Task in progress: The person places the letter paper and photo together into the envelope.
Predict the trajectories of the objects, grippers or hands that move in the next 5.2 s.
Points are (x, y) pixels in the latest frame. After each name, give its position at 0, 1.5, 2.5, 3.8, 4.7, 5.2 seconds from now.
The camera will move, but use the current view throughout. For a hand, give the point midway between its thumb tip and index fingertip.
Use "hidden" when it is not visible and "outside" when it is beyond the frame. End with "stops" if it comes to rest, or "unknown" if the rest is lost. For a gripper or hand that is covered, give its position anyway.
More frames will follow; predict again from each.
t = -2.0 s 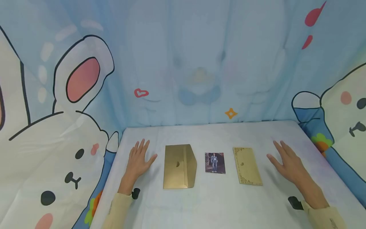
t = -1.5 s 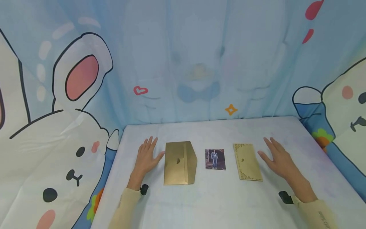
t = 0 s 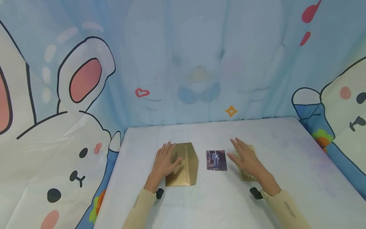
left hand: (188, 149) (192, 151) (197, 154) (196, 155) (194, 153) (192, 151)
right hand: (238, 145) (210, 156) (201, 161) stops

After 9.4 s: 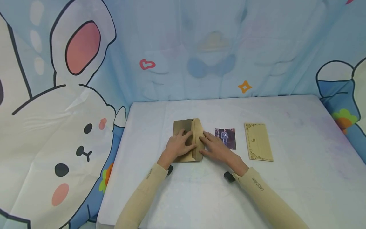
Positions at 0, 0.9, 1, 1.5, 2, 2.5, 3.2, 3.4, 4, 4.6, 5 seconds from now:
right hand: (210, 143) (214, 141) (216, 140) (227, 137) (233, 136) (235, 136) (237, 136) (238, 137) (240, 134) (241, 132) (238, 131)

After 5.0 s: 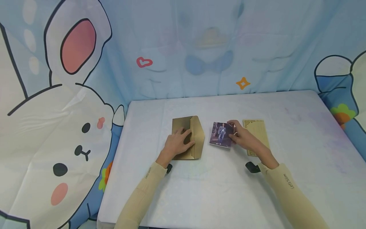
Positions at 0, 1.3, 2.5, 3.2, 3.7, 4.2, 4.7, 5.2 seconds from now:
small purple photo: (221, 135) (206, 136) (195, 138) (192, 136) (191, 135) hidden hidden hidden
right hand: (237, 128) (220, 128) (209, 130) (206, 129) (204, 128) stops

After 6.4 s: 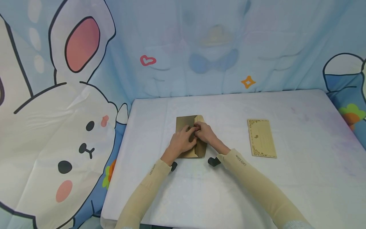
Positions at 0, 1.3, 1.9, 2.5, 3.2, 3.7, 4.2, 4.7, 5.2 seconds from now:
tan letter paper with ornate border: (261, 138) (261, 138) (261, 138) (261, 138) (261, 138) (261, 138) (261, 137) (261, 136) (256, 132)
right hand: (204, 128) (217, 127) (232, 127) (248, 128) (266, 130) (269, 132) (271, 130) (277, 128) (276, 122)

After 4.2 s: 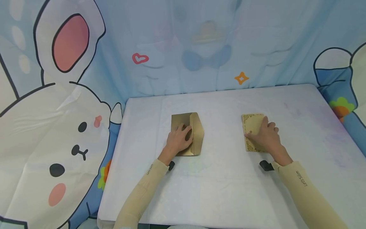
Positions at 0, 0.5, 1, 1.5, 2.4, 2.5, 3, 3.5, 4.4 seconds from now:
tan letter paper with ornate border: (255, 133) (255, 132) (250, 127) (236, 128) (213, 126) (212, 126) (205, 126) (202, 128) (199, 131)
right hand: (265, 126) (270, 123) (269, 118) (255, 119) (231, 118) (229, 117) (223, 118) (220, 119) (216, 123)

